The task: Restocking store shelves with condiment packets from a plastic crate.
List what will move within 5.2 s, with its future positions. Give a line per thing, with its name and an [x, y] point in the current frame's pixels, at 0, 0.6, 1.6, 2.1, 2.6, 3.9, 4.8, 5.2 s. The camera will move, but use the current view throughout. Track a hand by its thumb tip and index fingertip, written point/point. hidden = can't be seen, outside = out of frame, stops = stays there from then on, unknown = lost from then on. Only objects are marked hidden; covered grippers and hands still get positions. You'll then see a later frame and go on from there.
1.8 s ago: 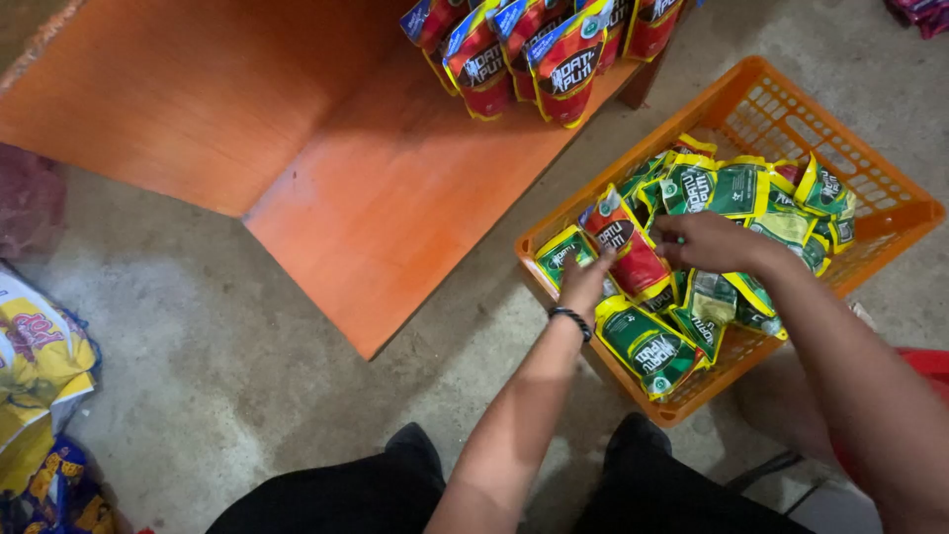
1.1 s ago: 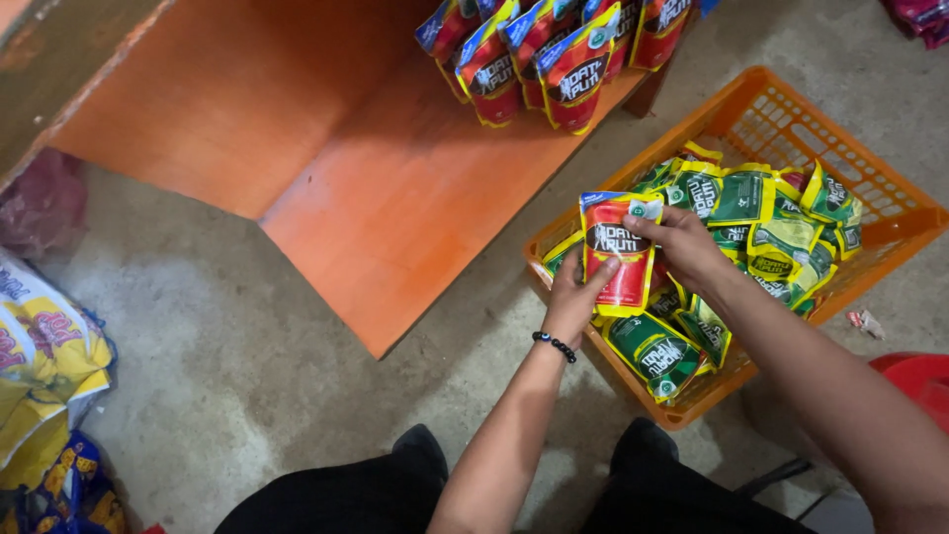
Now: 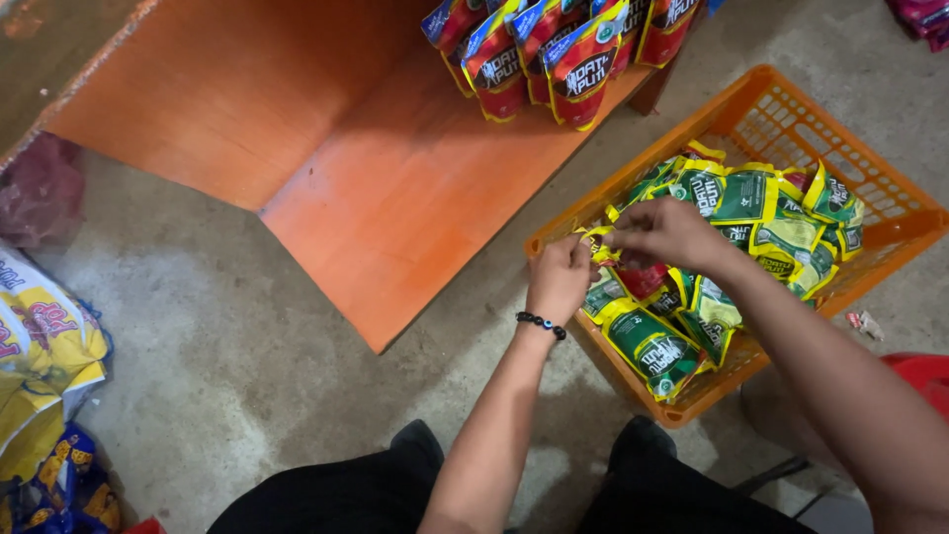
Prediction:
red Datu Puti pouch: [601, 246] [590, 245] [589, 263] [584, 264] [604, 257] [514, 242] stops
left hand: [589, 240]/[593, 251] [569, 241]/[564, 231] [577, 254]/[574, 249] [576, 262]/[580, 275] [577, 258]/[558, 242] [534, 266]/[530, 254] [539, 275]/[536, 263] [539, 274]/[531, 258]
right hand: [608, 241]/[618, 246] [612, 237]/[615, 226] [589, 270]/[613, 253] [597, 260]/[613, 247] [615, 250]/[623, 232] [564, 258]/[552, 236] [556, 262]/[540, 242] [553, 260]/[539, 234]

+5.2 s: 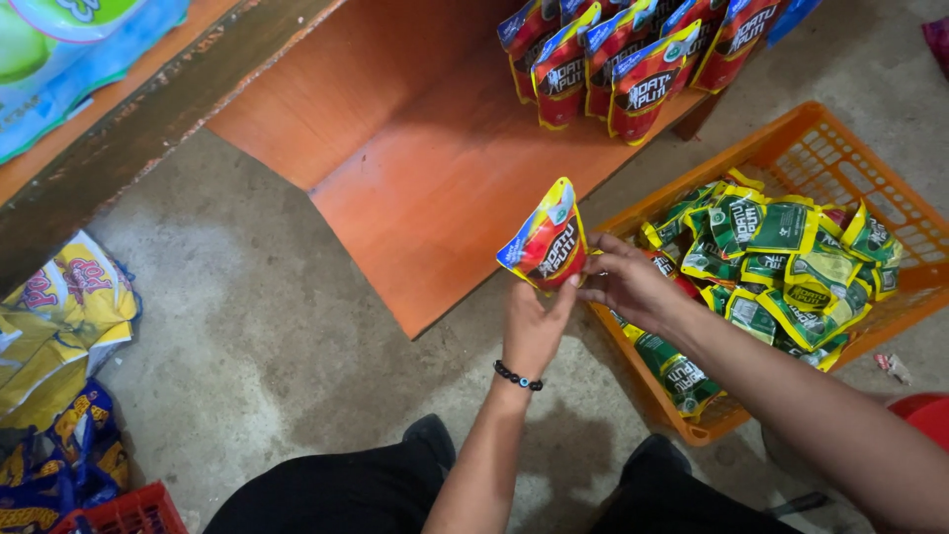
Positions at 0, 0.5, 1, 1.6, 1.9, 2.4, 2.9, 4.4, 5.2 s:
red Datu Puti pouch: [547, 242] [505, 189] [497, 183] [526, 160] [521, 153] [521, 152] [536, 130] [560, 109] [565, 106]
left hand: [576, 278]/[569, 262] [535, 224]/[516, 207] [515, 215]/[503, 209] [546, 207]/[532, 191] [543, 195]/[534, 173] [543, 187]/[529, 164] [550, 153]/[527, 140] [567, 142]/[546, 143] [569, 139]/[547, 134]
right hand: [588, 267]/[575, 240] [544, 220]/[537, 191] [526, 225]/[529, 182] [533, 196]/[539, 163] [542, 173]/[539, 160] [532, 179]/[536, 158] [546, 152]/[557, 119] [566, 157]/[568, 131] [569, 159]/[564, 135]

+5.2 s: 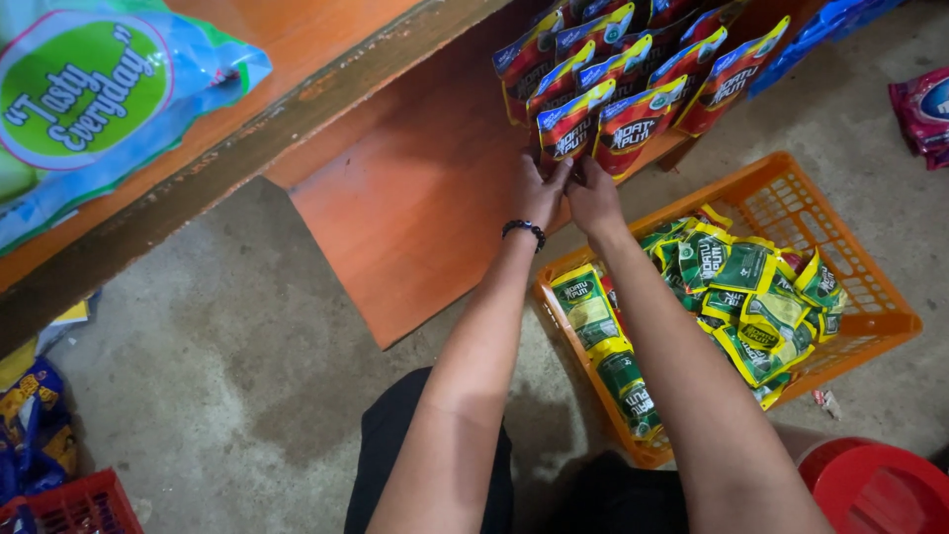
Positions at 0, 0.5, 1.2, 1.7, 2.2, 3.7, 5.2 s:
red Datu Puti pouch: [632, 310] [632, 310] [632, 310] [632, 310] [614, 297] [622, 268] [509, 261]
left hand: [569, 159]/[547, 151] [566, 178]/[533, 165] [566, 173]/[534, 158] [595, 267]/[558, 233] [613, 321]/[606, 284] [571, 293]/[605, 297] [484, 242]/[513, 227]
right hand: [568, 179]/[565, 155] [590, 125]/[589, 101] [547, 144]/[541, 115] [727, 164]/[734, 137] [622, 326]/[634, 302] [644, 237]/[648, 241] [570, 292]/[559, 255]

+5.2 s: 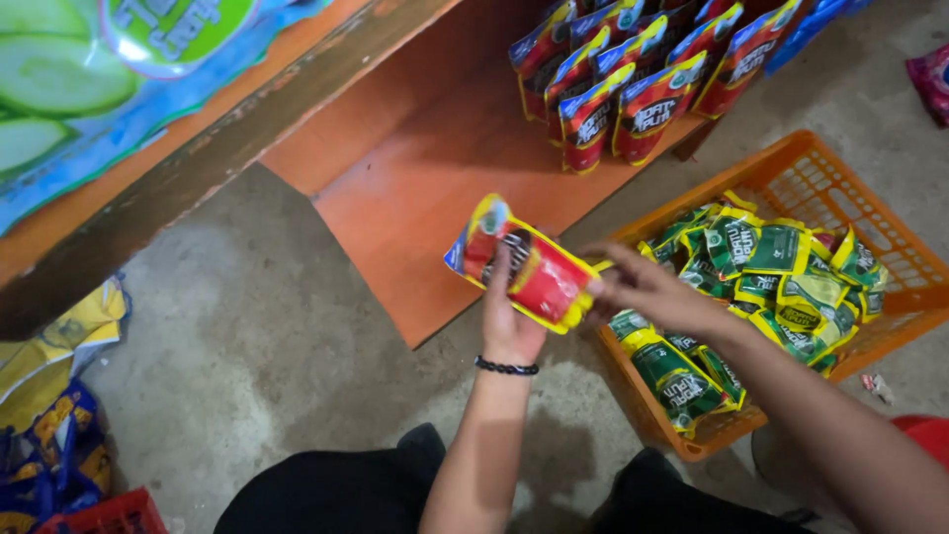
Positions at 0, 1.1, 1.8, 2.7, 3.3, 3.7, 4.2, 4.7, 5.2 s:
red Datu Puti pouch: [526, 267] [589, 303] [525, 266] [503, 204] [497, 184] [515, 147] [521, 128] [522, 129] [534, 133]
left hand: [501, 251]/[527, 234] [584, 286]/[596, 268] [524, 249]/[529, 238] [506, 241]/[483, 220] [510, 215]/[490, 211] [515, 187]/[495, 175] [515, 175]/[500, 153] [527, 178]/[512, 159] [532, 178]/[515, 166]
right hand: [588, 294]/[574, 259] [600, 248]/[604, 248] [582, 287]/[570, 255] [522, 207]/[531, 141] [528, 212]/[529, 173] [528, 205]/[539, 168] [529, 187]/[540, 155] [534, 206]/[533, 163] [542, 200]/[542, 186]

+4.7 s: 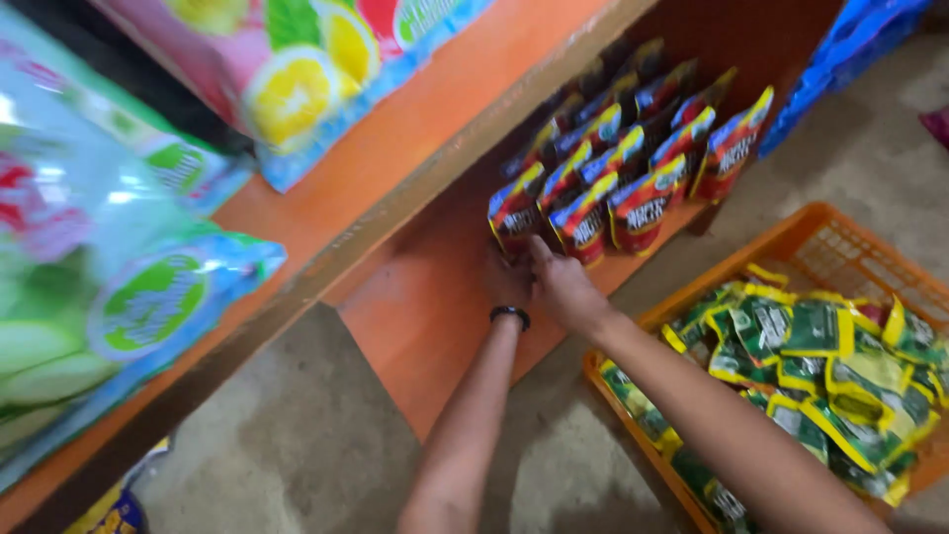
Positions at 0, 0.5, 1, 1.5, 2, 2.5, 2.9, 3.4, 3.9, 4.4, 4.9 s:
red Datu Puti pouch: [516, 212] [529, 210] [534, 201] [529, 197] [526, 196] [524, 193] [519, 197] [529, 185] stops
left hand: [530, 248]/[514, 232] [536, 245]/[518, 235] [538, 239]/[529, 237] [537, 237]/[525, 232] [538, 233]/[522, 229] [536, 238]/[513, 224] [533, 237]/[507, 217] [642, 347]/[629, 333] [676, 392]/[671, 393] [685, 399]/[671, 394] [693, 400]/[679, 392]
right hand: [540, 277]/[533, 237] [547, 268]/[546, 254] [550, 271]/[547, 251] [546, 269]/[545, 249] [546, 269]/[545, 252] [548, 268]/[546, 247] [565, 305]/[557, 254] [665, 302]/[659, 288] [676, 378]/[673, 365] [725, 323]/[722, 310] [852, 267]/[875, 251]

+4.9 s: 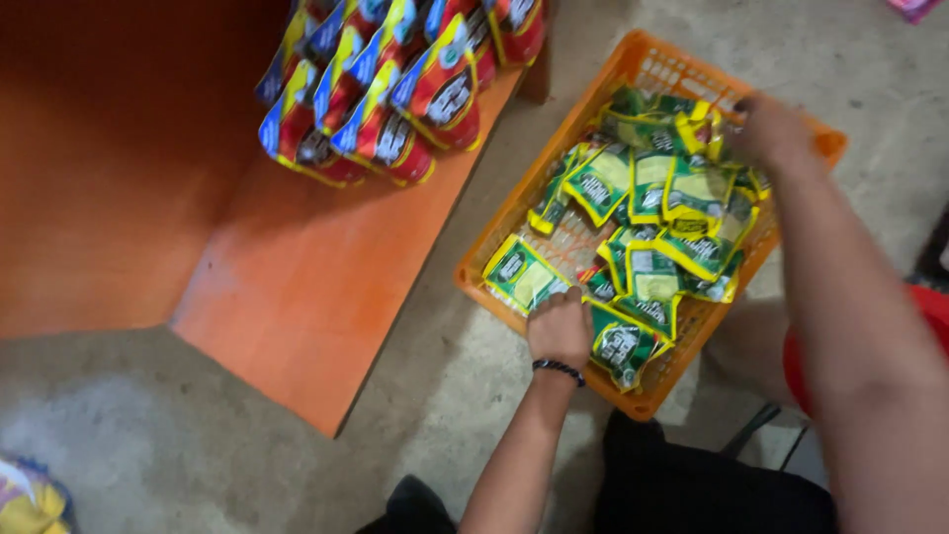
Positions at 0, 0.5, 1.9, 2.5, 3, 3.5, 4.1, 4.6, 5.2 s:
red Datu Puti pouch: [709, 156] [709, 156] [560, 238] [493, 172] [502, 231] [459, 251] [536, 214] [489, 245] [495, 243]
left hand: [588, 306]/[575, 301] [643, 162]/[644, 129] [528, 205]/[557, 186] [547, 239]/[433, 168] [456, 233]/[521, 200] [468, 233]/[496, 213] [478, 234]/[482, 232] [470, 253]/[461, 261] [444, 239]/[508, 247]
right hand: [716, 131]/[736, 109] [586, 253]/[584, 239] [627, 232]/[597, 211] [484, 111]/[486, 96] [496, 136]/[496, 120] [476, 293]/[446, 235] [547, 184]/[531, 162] [486, 260]/[498, 202] [502, 214]/[498, 189]

